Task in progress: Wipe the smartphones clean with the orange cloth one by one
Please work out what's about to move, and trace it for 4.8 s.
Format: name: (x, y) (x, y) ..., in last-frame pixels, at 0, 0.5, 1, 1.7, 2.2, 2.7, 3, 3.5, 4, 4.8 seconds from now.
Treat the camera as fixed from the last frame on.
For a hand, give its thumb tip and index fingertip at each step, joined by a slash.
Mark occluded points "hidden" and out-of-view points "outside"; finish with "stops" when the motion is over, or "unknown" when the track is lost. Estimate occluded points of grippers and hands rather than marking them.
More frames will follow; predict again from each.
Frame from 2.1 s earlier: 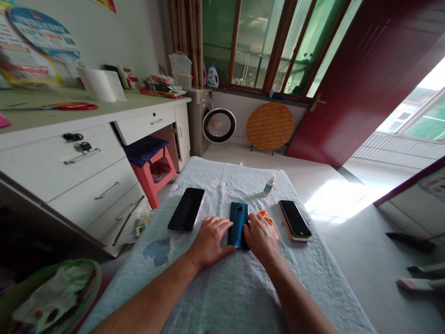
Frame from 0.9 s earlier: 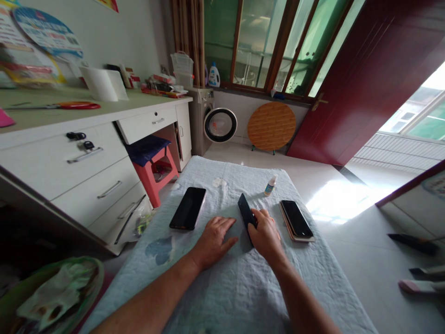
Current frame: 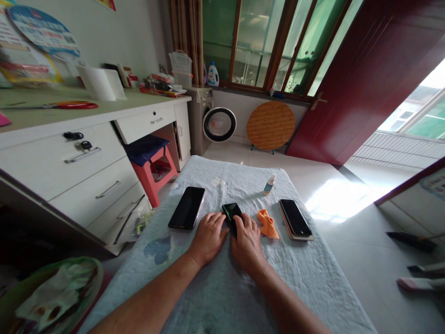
blue-backed smartphone: (234, 220) (235, 220) (236, 220) (289, 208) (294, 215) (293, 215) (292, 215) (298, 217) stops
black smartphone: (187, 207) (187, 207) (187, 207) (187, 207) (187, 207) (187, 207) (187, 207) (190, 204) (190, 204) (194, 200)
left hand: (228, 228)/(227, 217) (229, 229)/(228, 218) (227, 227)/(229, 217) (227, 231)/(229, 217) (225, 231)/(228, 217) (225, 231)/(229, 218) (225, 232)/(229, 218) (206, 207)/(198, 192) (198, 208)/(189, 193) (199, 208)/(193, 187)
right hand: (236, 234)/(232, 219) (233, 234)/(234, 217) (235, 232)/(241, 211) (284, 211)/(295, 196) (290, 216)/(301, 202) (288, 218)/(299, 205) (286, 215)/(299, 202) (266, 210)/(264, 201) (264, 212)/(262, 204) (261, 218)/(263, 208)

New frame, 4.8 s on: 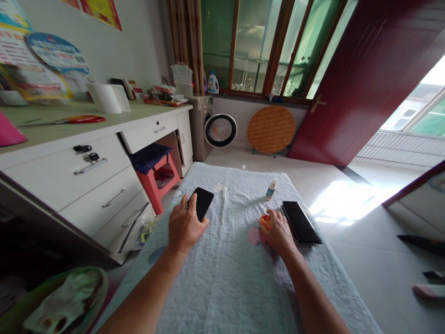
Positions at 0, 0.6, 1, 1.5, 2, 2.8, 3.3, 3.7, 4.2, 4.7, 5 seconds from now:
black smartphone: (197, 208) (231, 231) (229, 232) (237, 243) (242, 236) (241, 233) (242, 236) (241, 237) (242, 235) (241, 241) (243, 237)
orange cloth: (266, 224) (265, 218) (261, 228) (251, 223) (245, 221) (245, 255) (248, 217) (239, 219) (247, 214) (243, 212) (241, 211)
left hand: (201, 215)/(195, 194) (231, 243)/(232, 218) (236, 247)/(227, 223) (234, 277)/(235, 229) (241, 262)/(241, 231) (246, 262)/(238, 233) (241, 263)/(239, 235) (241, 264)/(242, 236) (242, 264)/(239, 235) (248, 264)/(243, 237) (245, 263)/(240, 236)
right hand: (264, 223)/(266, 214) (259, 215)/(260, 217) (259, 217)/(258, 216) (250, 221)/(247, 221) (249, 222)/(242, 222) (249, 256)/(239, 260) (250, 217)/(245, 219) (242, 222)/(236, 225) (248, 214)/(246, 220) (234, 216)/(232, 221) (243, 212)/(241, 219)

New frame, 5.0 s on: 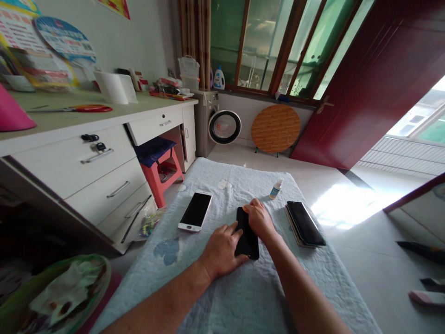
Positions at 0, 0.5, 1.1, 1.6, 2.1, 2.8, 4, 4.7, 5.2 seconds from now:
orange cloth: (245, 209) (252, 209) (243, 224) (254, 210) hidden hidden (246, 217) hidden hidden
left hand: (249, 259)/(244, 233) (248, 258)/(244, 231) (250, 258)/(244, 235) (246, 258)/(243, 233) (246, 258)/(245, 233) (245, 256)/(245, 232) (245, 255)/(245, 233) (245, 255)/(244, 236) (241, 254)/(243, 218)
right hand: (247, 210)/(245, 217) (253, 211)/(249, 214) (250, 224)/(240, 225) (256, 210)/(252, 214) (244, 214)/(235, 212) (249, 210)/(241, 210) (252, 221)/(242, 223) (245, 213)/(238, 216) (244, 233)/(238, 241)

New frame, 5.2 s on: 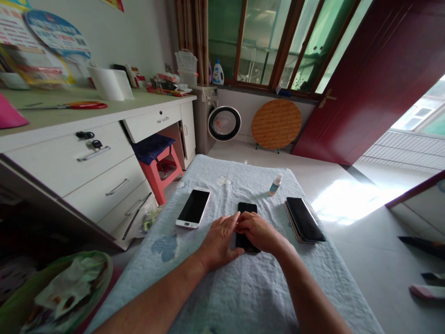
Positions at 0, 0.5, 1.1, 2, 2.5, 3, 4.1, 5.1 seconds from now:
orange cloth: hidden (245, 238) (247, 212) (253, 212) (254, 214) (243, 241) hidden (251, 214)
left hand: (240, 250)/(241, 214) (242, 252)/(243, 226) stops
right hand: (242, 229)/(236, 237) (246, 238)/(240, 244) (249, 214)/(242, 217) (254, 212)/(250, 214) (255, 215)/(251, 217) (245, 240)/(240, 246) (238, 242)/(234, 247) (254, 215)/(250, 216)

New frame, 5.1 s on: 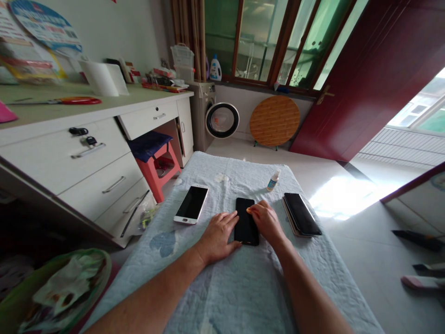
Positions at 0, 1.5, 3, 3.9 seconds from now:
orange cloth: (249, 210) (242, 199) (241, 220) hidden
left hand: (240, 245)/(241, 218) (241, 246)/(242, 219) (241, 245)/(240, 216) (242, 245)/(237, 206)
right hand: (252, 210)/(248, 212) (244, 199)/(241, 203) (244, 223)/(239, 228) (240, 202)/(237, 208)

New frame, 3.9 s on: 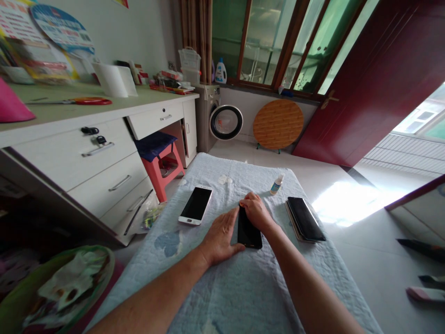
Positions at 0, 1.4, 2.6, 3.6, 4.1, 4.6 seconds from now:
orange cloth: hidden (245, 222) (248, 239) (249, 244) (255, 240) (250, 244)
left hand: (245, 248)/(241, 209) (244, 247)/(245, 220) stops
right hand: (243, 204)/(240, 210) (249, 224)/(242, 227) (252, 240)/(246, 244) (251, 243)/(246, 248) (264, 243)/(257, 245) (257, 246)/(249, 252)

